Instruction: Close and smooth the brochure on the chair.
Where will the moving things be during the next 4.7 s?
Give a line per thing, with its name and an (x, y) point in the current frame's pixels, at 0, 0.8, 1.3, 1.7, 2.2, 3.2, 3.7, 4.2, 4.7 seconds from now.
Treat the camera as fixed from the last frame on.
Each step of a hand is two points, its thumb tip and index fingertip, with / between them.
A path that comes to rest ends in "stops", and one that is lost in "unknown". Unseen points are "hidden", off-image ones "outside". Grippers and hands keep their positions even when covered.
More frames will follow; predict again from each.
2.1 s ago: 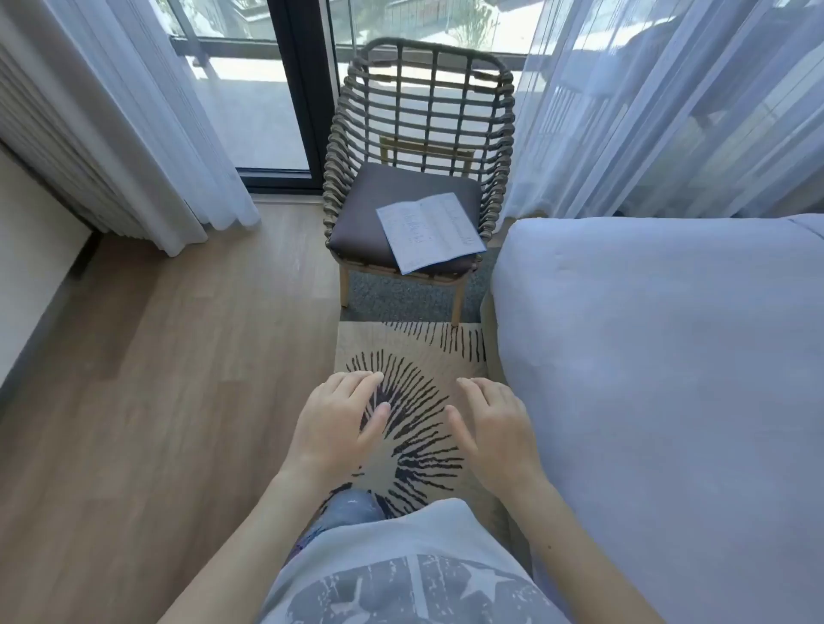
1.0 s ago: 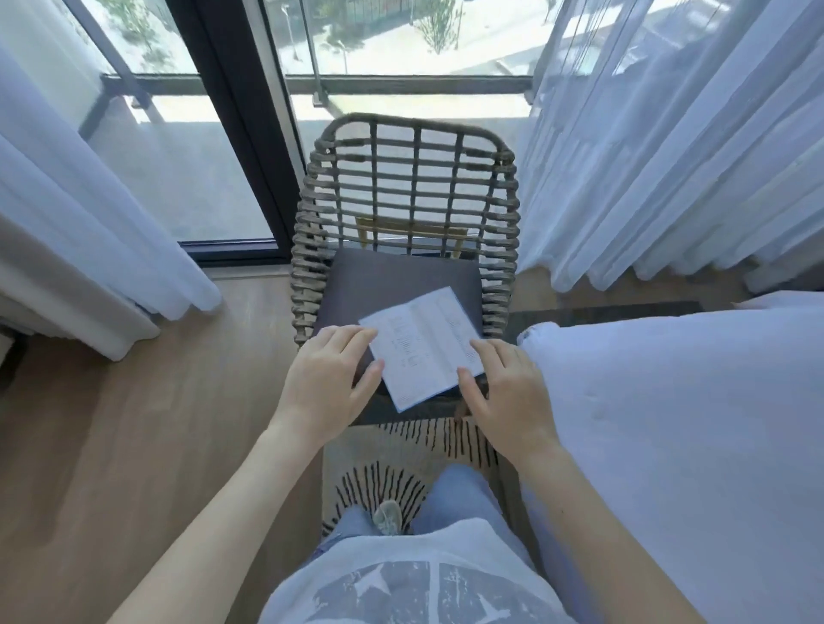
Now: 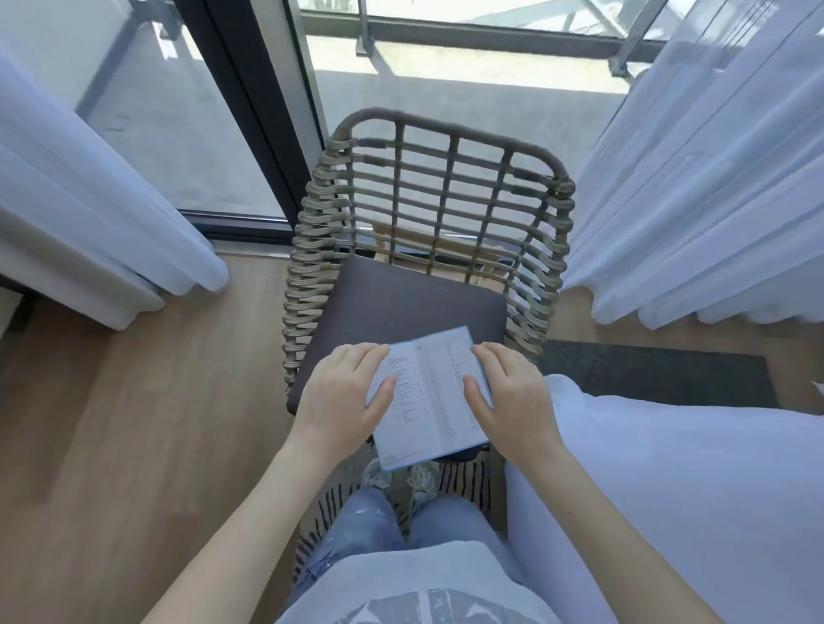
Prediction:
white brochure with blue border: (424, 395) (422, 393) (424, 395) (425, 394) (421, 379) (409, 377) stops
left hand: (389, 376)/(381, 352) (396, 403)/(374, 376) (393, 410)/(374, 386) (391, 402)/(372, 379) (383, 375)/(368, 349) (375, 353)/(366, 326) (409, 348)/(410, 331) (382, 347)/(382, 326) (370, 358)/(362, 330)
right hand: (472, 376)/(479, 354) (452, 397)/(457, 373) (450, 397)/(462, 370) (449, 396)/(463, 371) (439, 390)/(460, 370) (438, 371)/(457, 353) (417, 351)/(427, 333) (442, 361)/(455, 344) (440, 379)/(458, 357)

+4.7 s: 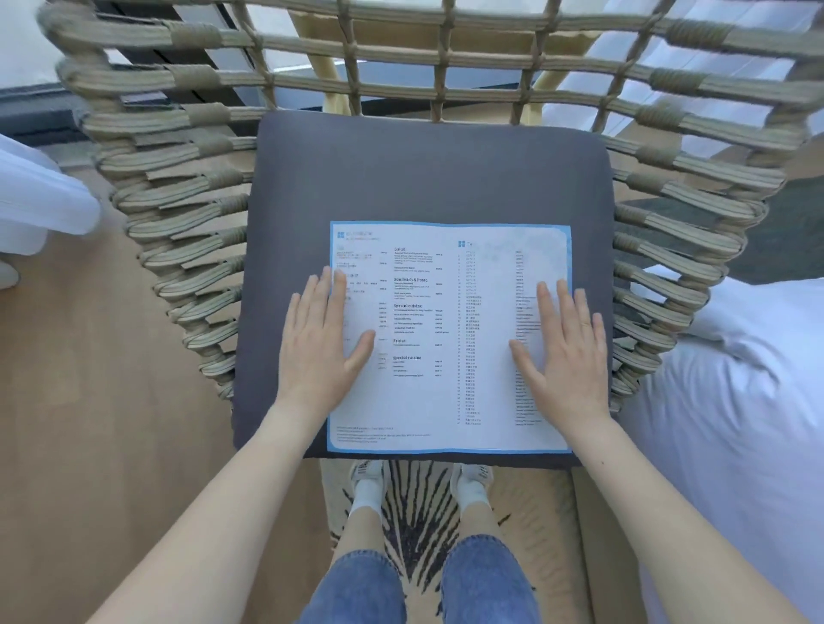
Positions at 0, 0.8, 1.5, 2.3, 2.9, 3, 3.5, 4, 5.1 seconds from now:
white brochure with blue border: (449, 337) (452, 335) (488, 336) (505, 336) (497, 335) (499, 335) (508, 338) stops
left hand: (367, 328)/(336, 273) (369, 358)/(328, 305) (460, 365)/(440, 295) (570, 370)/(551, 317) (566, 371)/(545, 325) (567, 371)/(545, 323) (517, 321)/(499, 270) (492, 270)/(486, 235) (479, 296)/(473, 248)
right hand: (519, 338)/(547, 287) (512, 389)/(554, 335) (524, 384)/(554, 335) (604, 383)/(607, 345) (598, 383)/(594, 351) (598, 383)/(593, 350) (577, 332)/(583, 294) (506, 272)/(510, 234) (548, 293)/(560, 249)

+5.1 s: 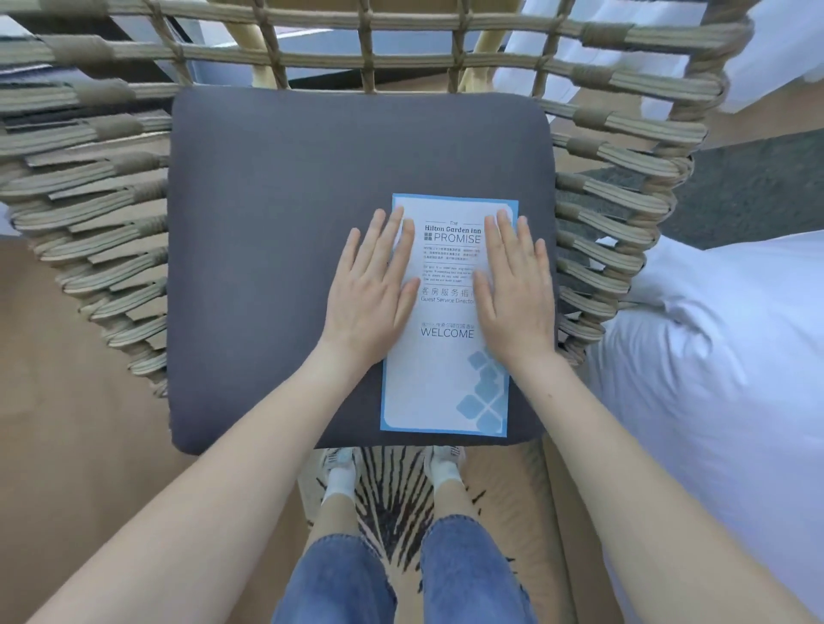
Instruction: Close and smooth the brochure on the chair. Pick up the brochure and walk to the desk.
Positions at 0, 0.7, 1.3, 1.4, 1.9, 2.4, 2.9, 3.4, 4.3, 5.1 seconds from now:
white brochure with blue border: (449, 315) (449, 315) (449, 315) (449, 315) (451, 317) (447, 347) hidden hidden hidden hidden
left hand: (411, 274)/(402, 223) (423, 370)/(416, 325) (407, 375)/(396, 327) (406, 373)/(398, 324) (415, 339)/(399, 282) (398, 363)/(397, 298) unknown
right hand: (483, 267)/(493, 220) (445, 361)/(455, 319) (461, 367)/(469, 324) (476, 365)/(485, 317) (490, 344)/(504, 308) (493, 381)/(498, 328) unknown

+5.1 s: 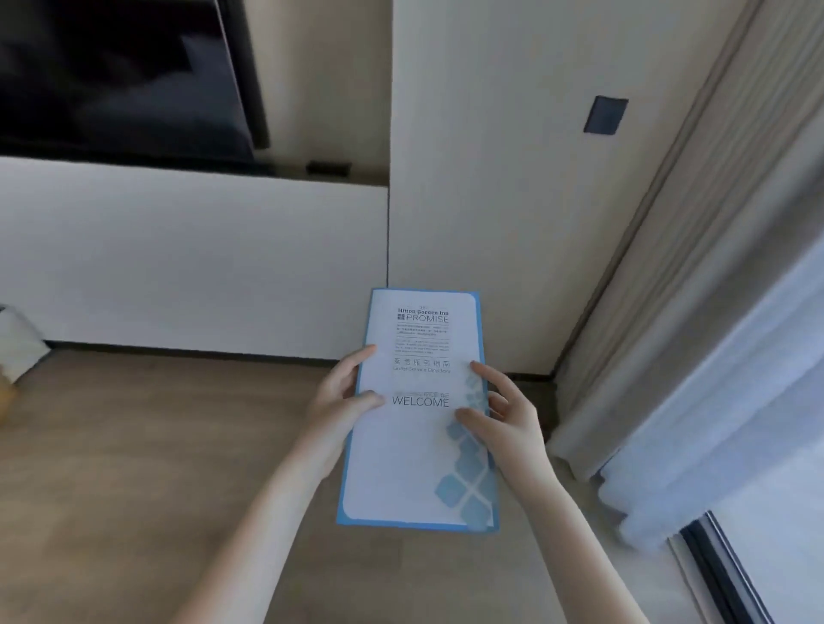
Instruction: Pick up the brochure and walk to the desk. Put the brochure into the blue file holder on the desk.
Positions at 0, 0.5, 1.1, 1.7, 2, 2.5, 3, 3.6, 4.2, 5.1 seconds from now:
white brochure with blue border: (421, 404) (233, 313) outside outside outside outside outside outside outside outside
left hand: (380, 400)/(380, 350) (202, 324)/(176, 301) outside outside outside outside outside outside outside outside
right hand: (461, 417)/(470, 369) (265, 305)/(250, 275) outside outside outside outside outside outside outside outside

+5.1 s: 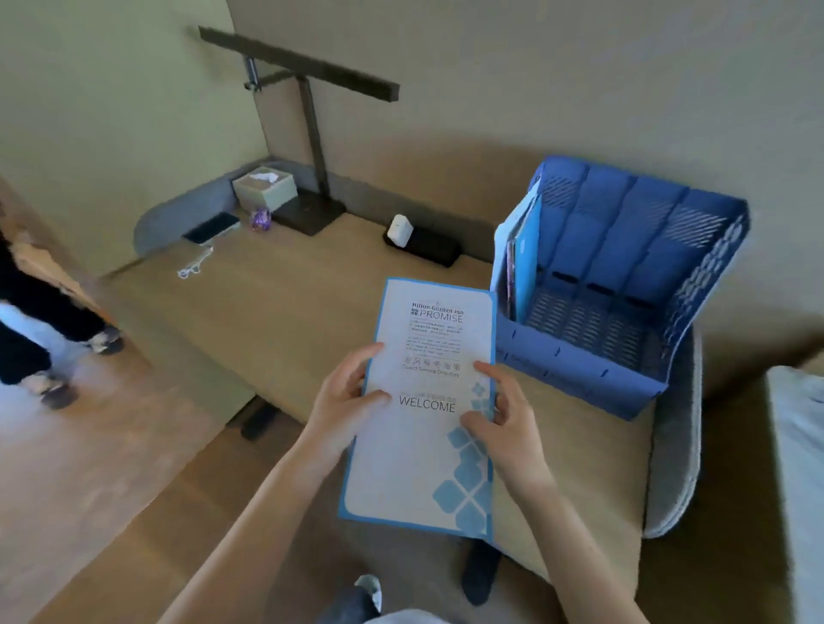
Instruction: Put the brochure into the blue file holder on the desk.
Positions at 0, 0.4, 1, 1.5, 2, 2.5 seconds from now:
white brochure with blue border: (427, 404) (495, 345) (583, 231) (562, 226) (535, 247) (534, 249)
left hand: (390, 404)/(387, 355) (456, 331)/(475, 290) (534, 238)/(556, 195) (531, 256)/(549, 216) (525, 289)/(529, 247) (532, 289)/(529, 250)
right hand: (469, 422)/(474, 373) (525, 377)/(547, 336) (608, 258)/(629, 216) (582, 251)/(588, 209) (546, 270)/(553, 230) (544, 270)/(551, 229)

